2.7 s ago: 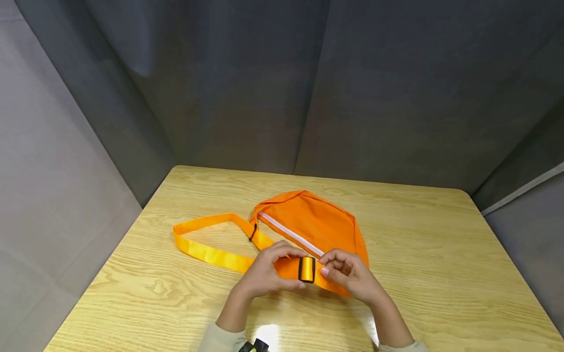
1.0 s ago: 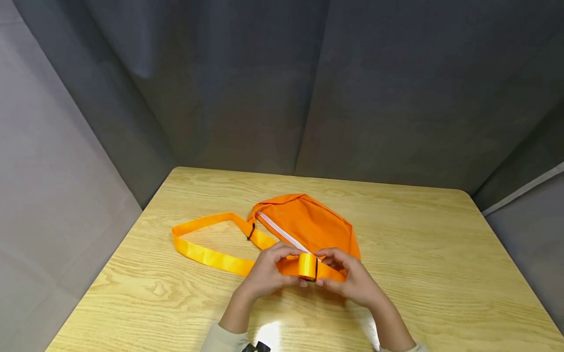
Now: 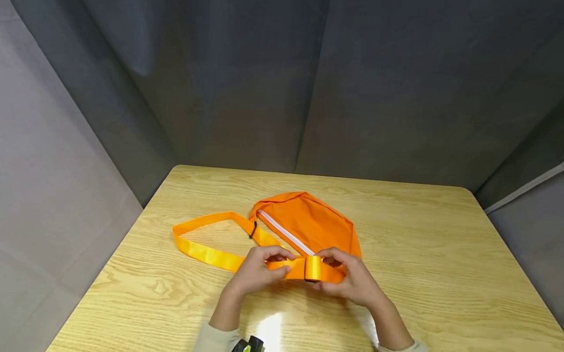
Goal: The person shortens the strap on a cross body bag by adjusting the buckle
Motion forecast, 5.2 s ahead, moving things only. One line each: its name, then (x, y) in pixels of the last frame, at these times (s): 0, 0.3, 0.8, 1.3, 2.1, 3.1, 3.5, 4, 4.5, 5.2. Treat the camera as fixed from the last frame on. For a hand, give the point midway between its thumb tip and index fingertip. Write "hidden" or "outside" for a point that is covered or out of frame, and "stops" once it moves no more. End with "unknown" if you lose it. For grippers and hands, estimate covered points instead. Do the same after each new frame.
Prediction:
left hand: (301, 262) (293, 261) (295, 265) (307, 262) (292, 257) (313, 267) (312, 269) (317, 271) stops
right hand: (322, 271) (325, 269) (325, 271) (324, 272) (326, 273) (331, 265) (337, 266) (330, 265) (338, 269) (335, 266)

